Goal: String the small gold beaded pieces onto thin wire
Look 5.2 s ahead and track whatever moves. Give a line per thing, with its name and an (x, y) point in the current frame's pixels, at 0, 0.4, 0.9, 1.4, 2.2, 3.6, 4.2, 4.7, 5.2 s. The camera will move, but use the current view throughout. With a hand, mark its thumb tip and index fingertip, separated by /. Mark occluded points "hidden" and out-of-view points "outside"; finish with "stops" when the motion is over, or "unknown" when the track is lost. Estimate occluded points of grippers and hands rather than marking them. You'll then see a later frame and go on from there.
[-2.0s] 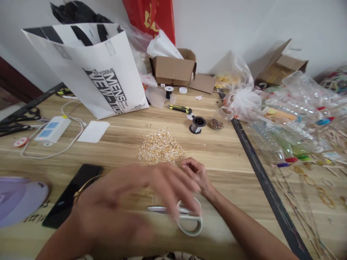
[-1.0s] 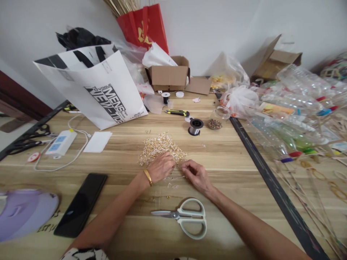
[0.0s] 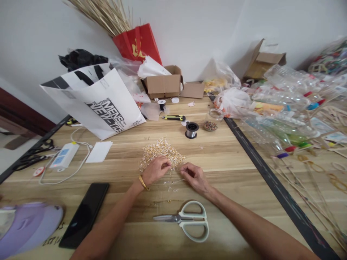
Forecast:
small gold beaded piece: (171, 166) (171, 165) (171, 165) (171, 165) (177, 172) hidden hidden (178, 168) (177, 169)
left hand: (171, 166)/(171, 169) (172, 164)/(170, 165) (172, 165)/(169, 164) (171, 165)/(170, 164) (177, 174)/(178, 175) (182, 173)/(179, 176) (182, 172)/(180, 176) (177, 169)/(178, 171) (177, 170)/(178, 171)

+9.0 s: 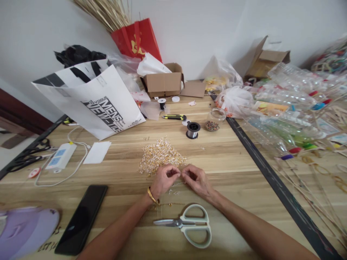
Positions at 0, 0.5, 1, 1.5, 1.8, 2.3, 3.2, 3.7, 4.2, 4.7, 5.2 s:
small gold beaded piece: hidden hidden hidden hidden hidden hidden hidden hidden (165, 162) (161, 158) (135, 146)
left hand: (180, 175)/(181, 176) (180, 172)/(180, 175) (180, 172)/(180, 176) (180, 172)/(179, 175) (181, 173)/(181, 176) (180, 173)/(180, 176) (172, 172)/(175, 172) (168, 167)/(169, 169) (165, 162)/(165, 165) (160, 158)/(160, 160) (136, 150)/(137, 149)
right hand: (183, 175)/(183, 177) (182, 175)/(182, 178) (182, 174)/(182, 177) (182, 174)/(181, 171) (181, 177)/(181, 174) (182, 175)/(181, 176) stops

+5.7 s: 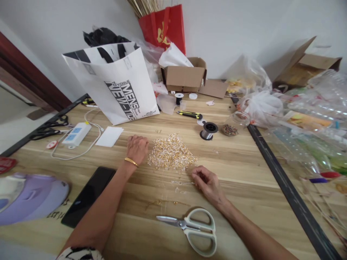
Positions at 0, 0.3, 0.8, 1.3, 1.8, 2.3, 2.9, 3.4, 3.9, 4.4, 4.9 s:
left hand: (148, 143)/(149, 146) (165, 153)/(167, 154) (179, 166)/(176, 162) (178, 165)/(178, 167) (172, 162)/(177, 163) (176, 165)/(176, 167) (176, 162)/(176, 163) (170, 165)/(170, 167) (168, 164)/(168, 166) (172, 163)/(173, 165) (170, 166)/(170, 169)

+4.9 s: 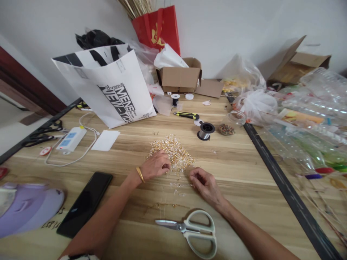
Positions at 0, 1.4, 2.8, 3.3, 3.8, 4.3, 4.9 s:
left hand: (168, 168)/(168, 171) (171, 159)/(170, 162) (178, 162)/(178, 164) (180, 159)/(178, 163) (180, 160)/(178, 163) (182, 161)/(179, 162) (178, 159)/(179, 162)

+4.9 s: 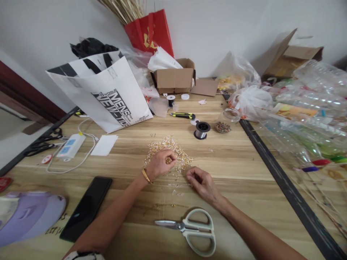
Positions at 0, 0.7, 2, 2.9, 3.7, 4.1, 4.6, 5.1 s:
small gold beaded piece: (177, 160) (182, 172) (183, 173) stops
left hand: (174, 160)/(175, 162) (182, 174)/(183, 173) (184, 175)/(183, 174) stops

